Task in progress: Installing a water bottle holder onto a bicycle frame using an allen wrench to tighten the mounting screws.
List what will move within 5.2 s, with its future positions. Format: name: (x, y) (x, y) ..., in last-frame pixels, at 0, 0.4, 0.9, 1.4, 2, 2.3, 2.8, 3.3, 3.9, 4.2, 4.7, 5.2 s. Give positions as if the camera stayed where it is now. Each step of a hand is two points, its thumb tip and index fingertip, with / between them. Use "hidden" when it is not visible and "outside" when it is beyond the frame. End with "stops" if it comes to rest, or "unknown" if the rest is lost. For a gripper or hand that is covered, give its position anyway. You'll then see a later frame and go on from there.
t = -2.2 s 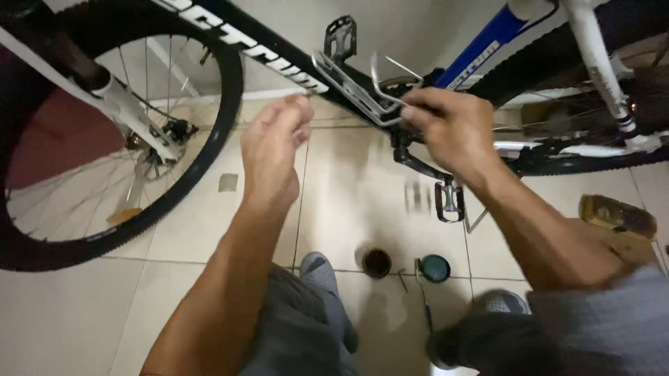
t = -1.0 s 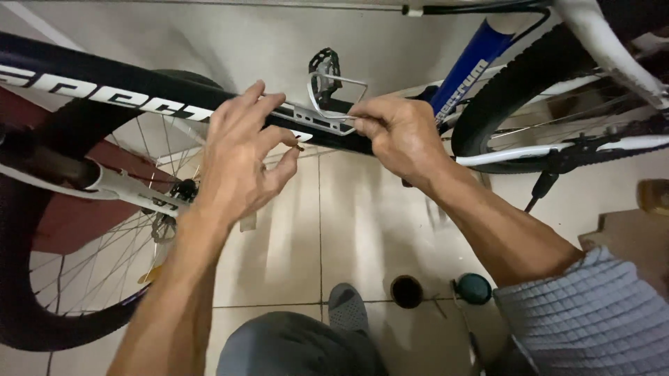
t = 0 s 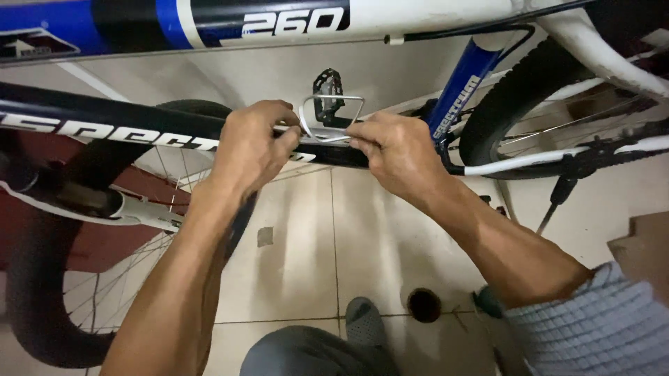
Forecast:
silver wire bottle cage: (322, 121) (337, 117) (325, 130) (321, 130) (327, 128) (320, 132) (323, 131) (326, 128) (333, 126) (331, 132) (345, 186) (355, 212)
small dark mounting screw: (307, 131) (306, 111) (294, 122) (294, 118) (294, 113) hidden hidden hidden hidden (344, 171) (350, 214) (363, 227)
left hand: (298, 129)/(299, 121) (298, 114)/(297, 108) (287, 118)/(285, 113) (290, 134)/(294, 129) (283, 114)/(289, 110) (290, 133)/(300, 122) (316, 148)/(320, 139) (328, 144)/(329, 143) (341, 146)/(340, 142) (339, 180)/(337, 173) (344, 220)/(343, 208) (357, 233)/(359, 222)
right hand: (355, 136)/(342, 132) (371, 135)/(364, 131) (356, 143)/(349, 139) (349, 147)/(342, 143) (358, 146)/(349, 137) (351, 149)/(342, 141) (353, 149)/(344, 141) (353, 145)/(346, 139) (360, 142)/(355, 138) (365, 143)/(363, 137) (382, 202)/(377, 192) (386, 223)/(379, 207)

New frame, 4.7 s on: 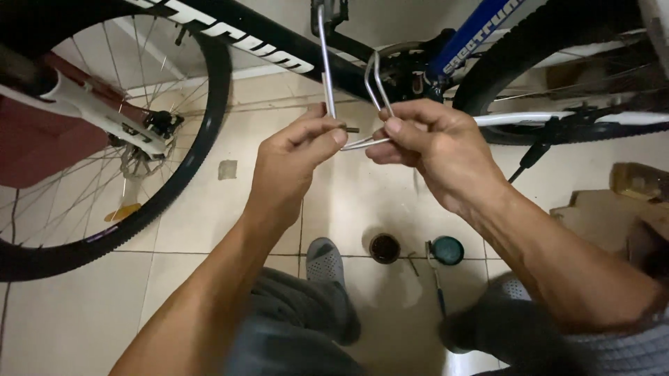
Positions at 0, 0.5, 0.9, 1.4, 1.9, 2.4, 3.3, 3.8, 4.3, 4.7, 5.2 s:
silver wire bottle cage: (349, 96) (357, 129) (371, 173) (382, 154) (374, 140) (377, 164) (403, 162) (408, 152) (424, 140) (431, 128) (439, 125)
small dark mounting screw: (351, 129) (363, 147) (374, 181) (381, 183) (373, 175) (374, 195) (402, 201) (411, 189) (422, 179) (429, 176) (438, 174)
L-shaped allen wrench: (413, 265) (413, 265) (413, 265) (417, 263) (420, 261) (444, 181) (422, 204) (427, 197) (430, 182) (437, 171) (467, 161)
left hand: (345, 134)/(342, 123) (355, 152)/(358, 141) (366, 180)/(370, 176) (373, 184)/(379, 176) (369, 175)/(372, 163) (362, 192)/(373, 186) (389, 200)/(400, 192) (398, 194)/(409, 180) (416, 183)/(424, 167) (427, 178)/(433, 158) (430, 179)/(437, 171)
right hand: (388, 121)/(381, 112) (390, 145)/(381, 128) (427, 242)/(419, 241) (411, 272)/(409, 260) (421, 267)/(423, 266) (448, 203)/(448, 165) (412, 207)/(420, 206) (418, 196)/(425, 201) (417, 190)/(428, 197) (424, 184)/(427, 184) (466, 168)/(470, 149)

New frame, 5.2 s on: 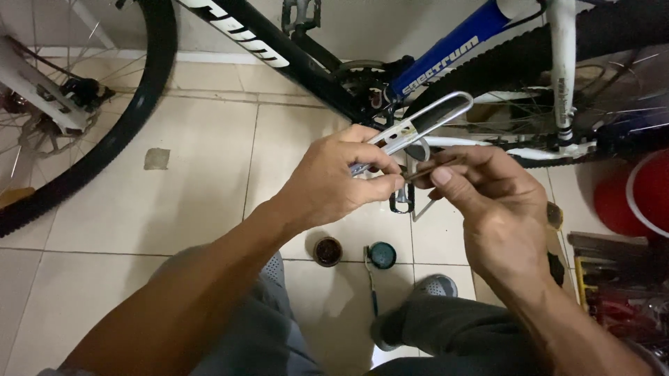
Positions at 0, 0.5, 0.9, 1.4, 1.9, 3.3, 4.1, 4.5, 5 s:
silver wire bottle cage: (410, 136) (409, 145) (409, 147) (411, 147) (411, 131) (346, 128) (366, 135) (363, 132) (341, 114)
small dark mounting screw: (407, 179) (404, 179) (402, 183) (403, 184) (409, 172) (401, 212) (389, 210) (381, 214) (360, 200)
L-shaped allen wrench: (433, 169) (432, 164) (430, 173) (429, 173) (442, 162) (423, 184) (410, 183) (402, 186) (378, 174)
left hand: (399, 183)/(404, 176) (401, 189)/(399, 181) (401, 192)/(401, 184) (397, 192)/(401, 184) (410, 188)/(415, 167) (343, 138)/(336, 108) (364, 153)/(333, 74) (329, 148)/(324, 82) (305, 133)/(313, 95)
right hand: (432, 175)/(437, 159) (429, 175)/(433, 162) (424, 182)/(426, 166) (422, 183)/(420, 170) (443, 167)/(445, 154) (420, 190)/(412, 164) (410, 187)/(402, 172) (394, 189)/(389, 172) (376, 171)/(365, 148)

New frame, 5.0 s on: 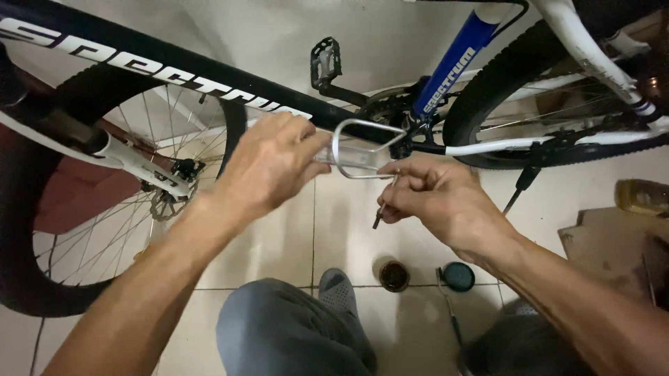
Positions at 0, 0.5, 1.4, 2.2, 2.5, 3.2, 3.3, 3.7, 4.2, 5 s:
silver wire bottle cage: (350, 149) (329, 99) (330, 94) stops
small dark mounting screw: (376, 220) (391, 152) (346, 99) (340, 102) (340, 102) (336, 101) stops
L-shaped allen wrench: (390, 194) (403, 131) (360, 86) (354, 89) (352, 89) (345, 96) (344, 96) (343, 98) (342, 95) (344, 90)
left hand: (328, 170)/(327, 138) (307, 114)/(302, 87) (306, 112)/(305, 83) (306, 110)/(302, 84) (305, 112)/(300, 86) (304, 112)/(302, 85) (305, 112)/(299, 89) (305, 112)/(297, 90) (306, 106)/(298, 90) (308, 104)/(299, 88)
right hand: (385, 193)/(375, 174) (412, 125)/(407, 116) (373, 82)/(381, 79) (358, 92)/(360, 88) (356, 93)/(358, 88) (348, 95)/(345, 87) (350, 92)/(348, 92) (349, 98)/(348, 100) (342, 93)/(349, 89) (343, 87)/(353, 77)

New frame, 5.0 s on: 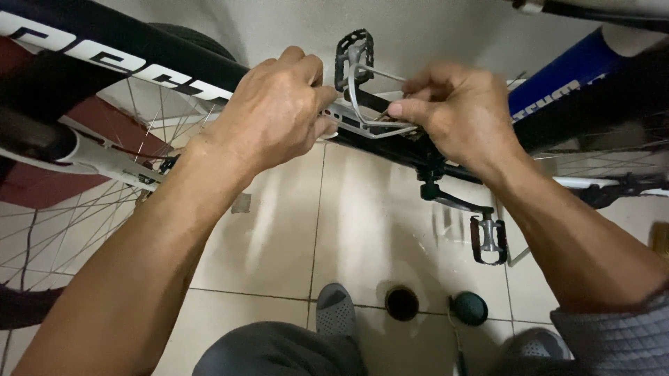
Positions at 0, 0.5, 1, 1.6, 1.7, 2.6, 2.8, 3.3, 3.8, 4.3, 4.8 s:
right hand: (386, 110)/(400, 97) (392, 112)/(396, 96) (389, 114)/(393, 111) (406, 111)/(396, 111) (407, 114)/(395, 109) (397, 110)/(390, 107) (396, 115)/(391, 111) (398, 105)/(394, 96) (402, 104)/(397, 97) (401, 109)/(393, 94) (393, 95)/(393, 92)

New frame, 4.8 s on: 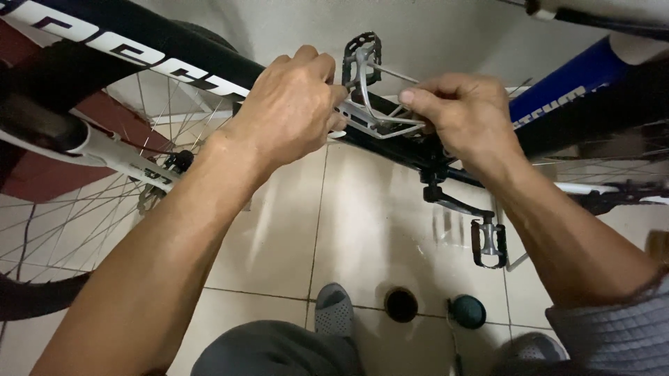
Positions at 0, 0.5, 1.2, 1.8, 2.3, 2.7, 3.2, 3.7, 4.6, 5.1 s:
right hand: (401, 97)/(401, 94) (396, 98)/(398, 87) (406, 106)/(408, 106) (413, 112)/(394, 98) (404, 108)/(393, 99) (405, 120)/(402, 113) (412, 115)/(394, 115) (409, 114)/(397, 112) (405, 103)/(402, 104) (416, 98)/(393, 98)

